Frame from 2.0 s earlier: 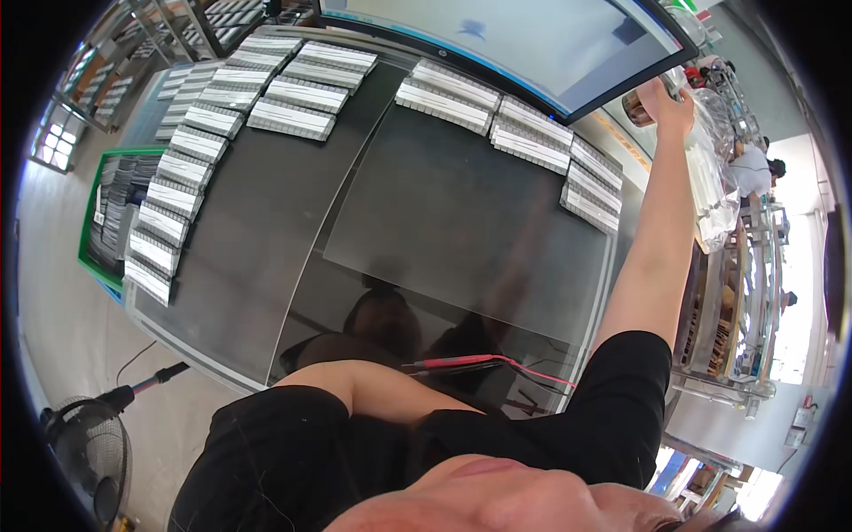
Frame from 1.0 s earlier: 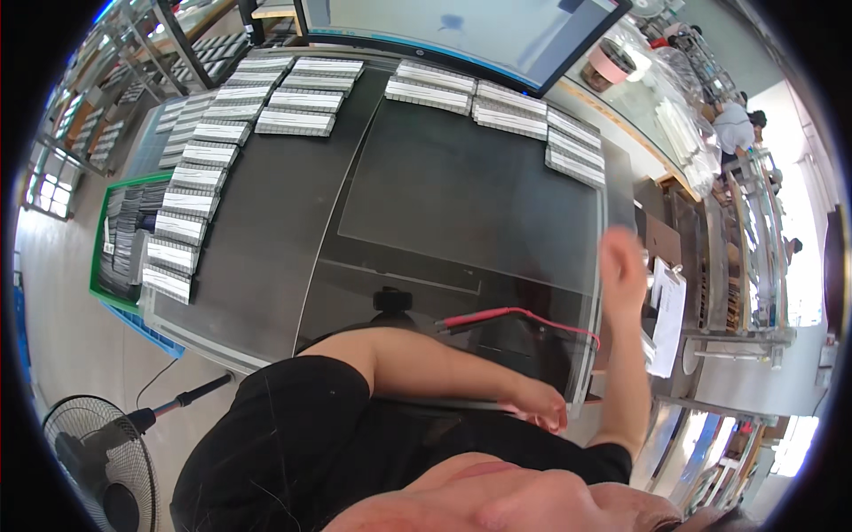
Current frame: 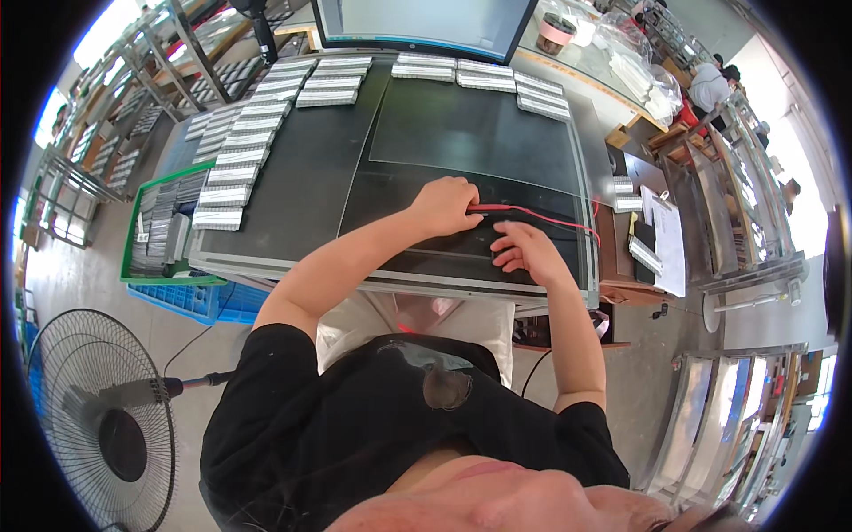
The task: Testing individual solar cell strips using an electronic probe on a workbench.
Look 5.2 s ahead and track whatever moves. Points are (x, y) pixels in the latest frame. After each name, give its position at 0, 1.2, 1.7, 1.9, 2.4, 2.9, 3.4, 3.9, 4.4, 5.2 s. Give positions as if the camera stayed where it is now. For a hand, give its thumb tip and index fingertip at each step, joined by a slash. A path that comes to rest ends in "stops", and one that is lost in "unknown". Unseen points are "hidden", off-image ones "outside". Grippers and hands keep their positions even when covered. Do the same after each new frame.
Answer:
red and black test probes: (485, 213) (483, 185) (484, 178) (488, 167) (493, 163) (504, 164) (498, 165) (511, 166) (518, 163) (519, 164)
stack of solar cell strips: (543, 109) (555, 118) (498, 145) (474, 139) (457, 129) stops
solar cell strip: hidden hidden hidden hidden (458, 129) (470, 166) (467, 170) (470, 169) (465, 180) (389, 114)
left hand: (477, 220)/(470, 204) (535, 124)/(540, 116) (470, 154)/(481, 145) (448, 150)/(459, 139) (442, 137)/(447, 115) (450, 171)/(456, 153) (451, 176)/(458, 158) (454, 175)/(458, 157) (445, 186)/(450, 168) (352, 127)/(396, 123)
right hand: (510, 221)/(497, 229) (497, 161)/(484, 174) (506, 160)/(494, 161) (512, 159)/(501, 156) (527, 156)/(510, 153) (535, 154)/(521, 154) (524, 155)/(512, 156) (541, 155)/(524, 157) (549, 155)/(530, 154) (550, 154)/(532, 153)

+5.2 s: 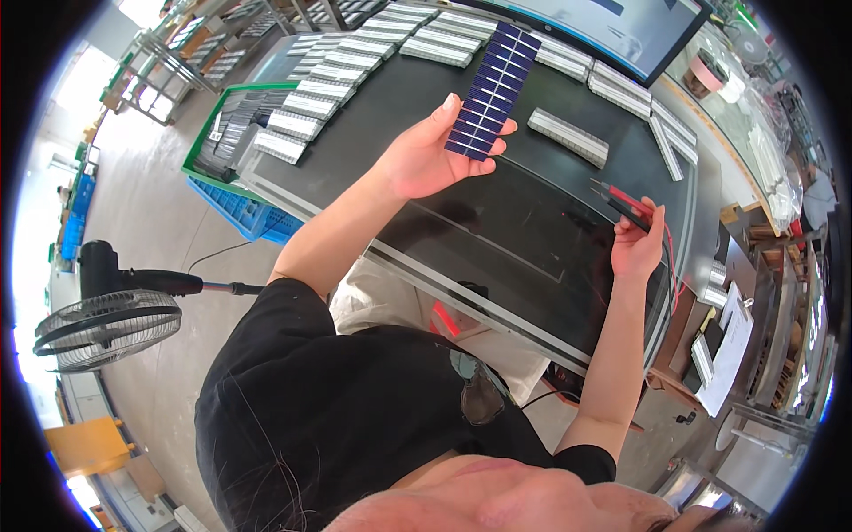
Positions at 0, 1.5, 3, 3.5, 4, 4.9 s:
red and black test probes: (626, 205) (566, 259) (568, 261) (570, 260) (566, 262) (561, 248)
solar cell strip: (494, 90) (573, 189) (570, 197) (567, 201) (563, 200) (549, 156)
left hand: (443, 92)/(500, 105) (548, 173)/(568, 198) (554, 196)/(555, 206) (553, 205)/(555, 204) (556, 216)/(559, 208) (539, 170)/(542, 169)
right hand: (662, 208)/(644, 198) (582, 215)/(572, 205) (579, 219)/(572, 215) (579, 219)/(571, 217) (575, 223)/(567, 222) (568, 212)/(554, 211)

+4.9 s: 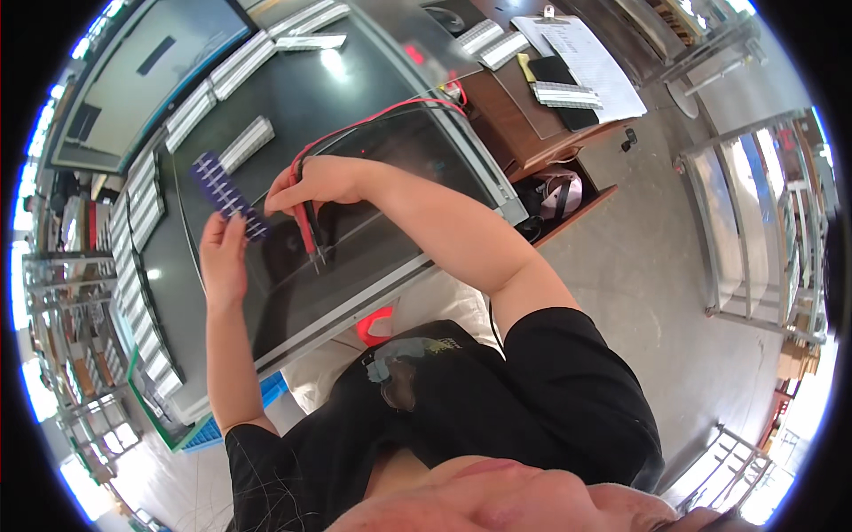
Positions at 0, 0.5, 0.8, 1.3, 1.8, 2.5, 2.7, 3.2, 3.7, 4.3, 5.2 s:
red and black test probes: (307, 226) (299, 241) (271, 207) (277, 213) (303, 216) (294, 142) (306, 130) (297, 150) (299, 149) (312, 127) (293, 154)
solar cell strip: (229, 197) (527, 79) (575, 92) (571, 92) (562, 95) stops
solar cell strip: hidden hidden hidden hidden hidden (212, 171) (218, 194) (232, 209) (233, 209) (237, 221) (236, 206)
left hand: (236, 213)/(239, 207) (492, 88)/(489, 73) (551, 87)/(550, 84) (546, 105)/(558, 79) (281, 106)/(277, 84) (233, 172)/(223, 148) (247, 189)/(236, 167) (264, 204)/(255, 181) (265, 204)/(255, 181) (269, 218)/(259, 191) (267, 204)/(260, 189)
right hand: (272, 210)/(273, 217) (262, 181)/(254, 183) (259, 204)/(258, 209) (256, 203)/(258, 207) (271, 161)/(270, 193) (309, 107)/(297, 120) (323, 93)/(313, 102) (302, 118)/(301, 122) (304, 118)/(303, 122) (329, 93)/(319, 106) (298, 123)/(294, 133)

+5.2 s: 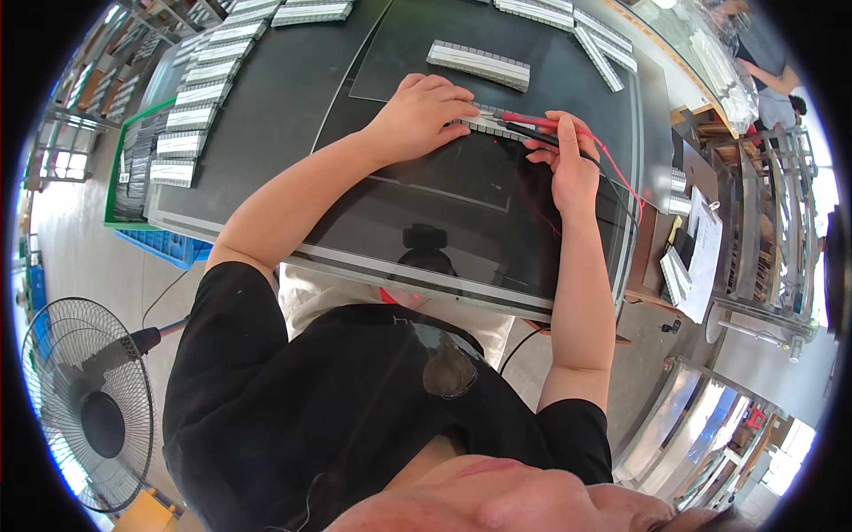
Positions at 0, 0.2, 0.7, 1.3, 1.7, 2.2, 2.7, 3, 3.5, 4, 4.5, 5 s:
red and black test probes: (531, 126) (531, 126) (538, 124) (546, 122) (543, 125) (535, 125) (539, 127) (551, 124) (540, 126) (545, 127) (536, 126) (546, 126)
solar cell strip: (490, 121) (487, 121) (488, 122) (486, 169) (483, 171) (483, 171) (483, 171) (483, 171) hidden hidden hidden hidden
solar cell strip: hidden hidden hidden hidden (482, 63) (486, 117) (488, 120) (490, 156) (478, 166) (478, 166) (478, 166) hidden
solar cell strip: hidden hidden hidden hidden hidden hidden hidden hidden (483, 64) (489, 101) (488, 119) (485, 165)
left hand: (462, 129)/(470, 113) (461, 130)/(470, 115) (460, 131)/(471, 113) (462, 152)/(473, 126) (454, 69)/(466, 43) (461, 124)/(475, 99) (461, 124)/(474, 100) (454, 160)/(470, 132) (455, 72)/(469, 41) (462, 106)/(476, 79) (467, 127)/(479, 102) (460, 170)/(473, 143)

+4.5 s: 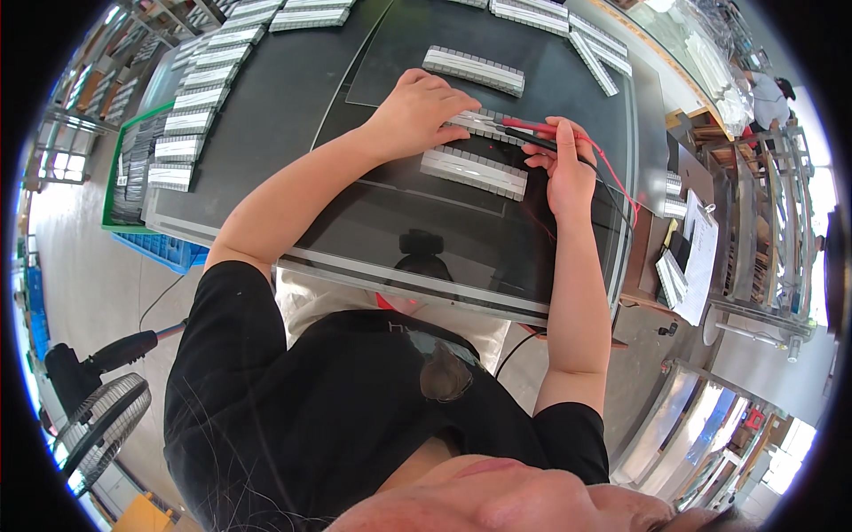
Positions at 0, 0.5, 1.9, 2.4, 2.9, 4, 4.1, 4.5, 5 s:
solar cell strip: (483, 125) (480, 171) (474, 171) (474, 171) hidden hidden hidden hidden hidden
solar cell strip: hidden hidden (482, 124) (488, 126) (474, 172) (474, 172) (474, 172) hidden hidden
left hand: (463, 133)/(474, 108) (456, 176)/(468, 149) (459, 130)/(473, 107) (457, 131)/(471, 106) (454, 118)/(467, 91) unknown
right hand: (567, 124)/(549, 120) (586, 128)/(565, 123) (565, 124)/(549, 120) (581, 126)/(562, 120) (581, 127)/(561, 121) (565, 123)/(550, 119) (566, 123)/(550, 120) (585, 127)/(566, 122) (577, 126)/(556, 122)

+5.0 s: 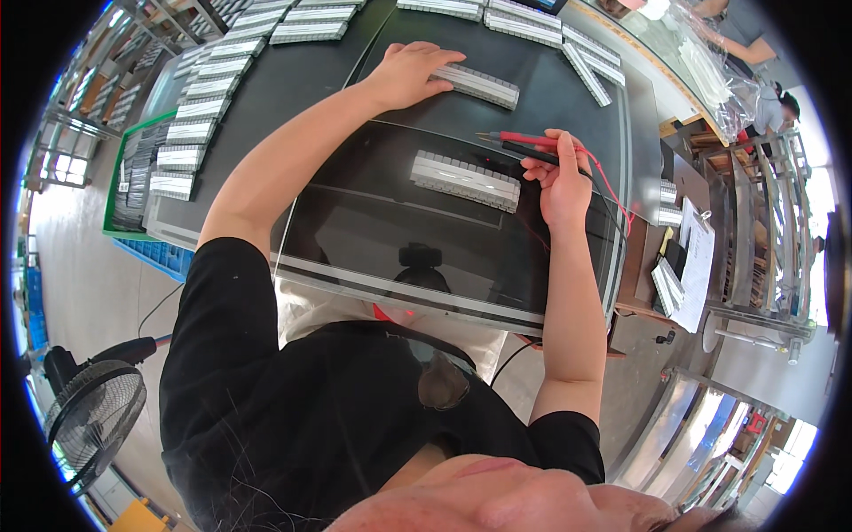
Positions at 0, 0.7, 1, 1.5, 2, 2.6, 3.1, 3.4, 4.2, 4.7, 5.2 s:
solar cell strip: (475, 81) (477, 135) (480, 137) (470, 181) (467, 185) (467, 185) (467, 185) hidden hidden hidden hidden
solar cell strip: hidden hidden hidden hidden (477, 82) (478, 136) (479, 160) (474, 182) (468, 185) (468, 185) hidden
solar cell strip: hidden hidden hidden hidden hidden hidden hidden hidden (480, 138) (478, 138) (474, 186)
left hand: (447, 84)/(460, 56) (454, 143)/(467, 117) (453, 142)/(467, 117) (441, 179)/(455, 152) (450, 89)/(461, 64) (454, 142)/(465, 119) (450, 167)/(463, 140) (448, 180)/(464, 150) (454, 143)/(468, 116) (456, 144)/(468, 118) (448, 191)/(460, 159)

